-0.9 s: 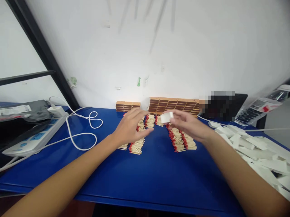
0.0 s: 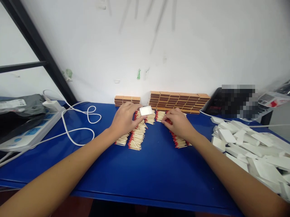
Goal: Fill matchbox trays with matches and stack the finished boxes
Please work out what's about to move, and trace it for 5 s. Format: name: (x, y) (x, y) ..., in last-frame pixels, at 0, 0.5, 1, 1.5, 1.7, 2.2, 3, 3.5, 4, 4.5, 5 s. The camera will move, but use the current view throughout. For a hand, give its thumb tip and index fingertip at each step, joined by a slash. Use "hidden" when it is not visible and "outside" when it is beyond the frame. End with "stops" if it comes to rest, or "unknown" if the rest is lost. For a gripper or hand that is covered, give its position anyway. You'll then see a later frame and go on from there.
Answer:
white matchbox tray: (146, 111) (149, 116) (149, 119) (150, 120) (150, 120) (152, 123) (146, 113) (147, 113) (148, 113) (153, 120) (147, 112)
red-tipped match: hidden (159, 121) (159, 128) (160, 130) (159, 130) (154, 124) hidden hidden hidden hidden hidden
left hand: (145, 116)/(144, 108) (147, 121)/(147, 113) (149, 124)/(148, 116) (148, 125)/(148, 117) (148, 125)/(148, 117) (151, 128)/(150, 121) (146, 117)/(144, 109) (147, 117)/(145, 110) (148, 118)/(146, 110) (153, 125)/(152, 117) (146, 116)/(144, 108)
right hand: (163, 121)/(163, 123) (162, 122)/(164, 125) (162, 126)/(165, 129) (162, 130)/(164, 133) (163, 130)/(165, 133) (159, 125)/(160, 127) (162, 132)/(164, 133) (164, 121)/(165, 123) (163, 121)/(165, 124) (157, 120)/(157, 123) (155, 122)/(155, 124)

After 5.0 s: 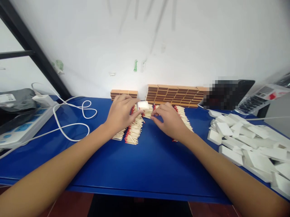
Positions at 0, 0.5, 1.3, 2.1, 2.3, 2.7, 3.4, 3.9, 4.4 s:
right hand: (152, 116)/(152, 118) (150, 119)/(151, 121) (158, 111)/(159, 113) (150, 117)/(150, 119) (150, 118)/(152, 120) (157, 112)/(157, 115) (153, 114)/(151, 116) (150, 118)/(148, 119) (151, 119)/(152, 121)

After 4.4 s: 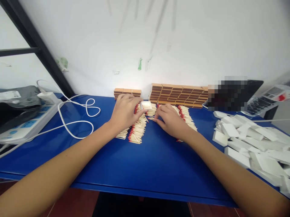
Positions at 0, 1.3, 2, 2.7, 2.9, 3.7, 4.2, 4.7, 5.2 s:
white matchbox tray: (146, 105) (151, 109) (146, 108) (148, 107) (144, 105) (153, 115) (154, 116) (144, 103) (148, 110)
left hand: (145, 109)/(143, 102) (150, 114)/(147, 106) (146, 113)/(142, 105) (147, 112)/(144, 105) (145, 109)/(141, 102) (153, 119)/(150, 111) (155, 121)/(152, 113) (145, 107)/(140, 101) (147, 114)/(144, 107)
right hand: (155, 118)/(156, 120) (159, 110)/(158, 111) (159, 113)/(158, 115) (159, 112)/(156, 113) (153, 118)/(152, 117) (158, 112)/(157, 114) (155, 112)/(155, 115) (152, 116)/(152, 117) (161, 109)/(162, 112)

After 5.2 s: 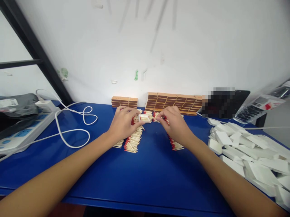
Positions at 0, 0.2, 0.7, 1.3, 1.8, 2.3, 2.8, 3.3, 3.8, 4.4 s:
white matchbox tray: (145, 118) (149, 121) (140, 112) (140, 113) (146, 120) (149, 122) (148, 120) (144, 116) stops
left hand: (144, 122)/(140, 115) (149, 127)/(146, 119) (141, 115)/(136, 110) (141, 116)/(137, 110) (146, 124)/(143, 117) (150, 126)/(147, 119) (150, 125)/(145, 118) (144, 120)/(139, 112) stops
right hand: (157, 117)/(158, 121) (154, 119)/(154, 122) (150, 122)/(149, 123) (153, 123)/(154, 125) (157, 117)/(157, 120) (154, 119)/(153, 122) (154, 120)/(153, 122) (160, 122)/(160, 124) stops

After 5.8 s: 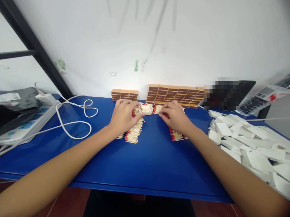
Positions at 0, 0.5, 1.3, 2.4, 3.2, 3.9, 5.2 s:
white matchbox tray: (145, 109) (146, 110) (146, 110) (147, 110) (148, 115) (151, 118) (145, 110)
left hand: (144, 114)/(141, 106) (145, 114)/(142, 107) (145, 115)/(143, 108) (146, 116)/(143, 108) (148, 119)/(145, 111) (152, 123)/(148, 115) (146, 114)/(143, 107)

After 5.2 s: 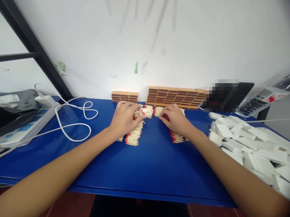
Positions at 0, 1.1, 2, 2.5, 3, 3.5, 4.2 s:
white matchbox tray: (145, 112) (149, 117) (152, 121) (146, 112) (147, 112) (147, 113) (151, 117)
left hand: (146, 116)/(143, 109) (149, 121)/(145, 114) (153, 126)/(150, 118) (145, 116)/(142, 109) (147, 117)/(144, 110) (146, 117)/(143, 110) (152, 121)/(148, 114)
right hand: (160, 117)/(160, 118) (156, 114)/(156, 115) (153, 119)/(154, 121) (160, 116)/(159, 117) (160, 117)/(159, 118) (160, 118)/(161, 120) (155, 118)/(154, 120)

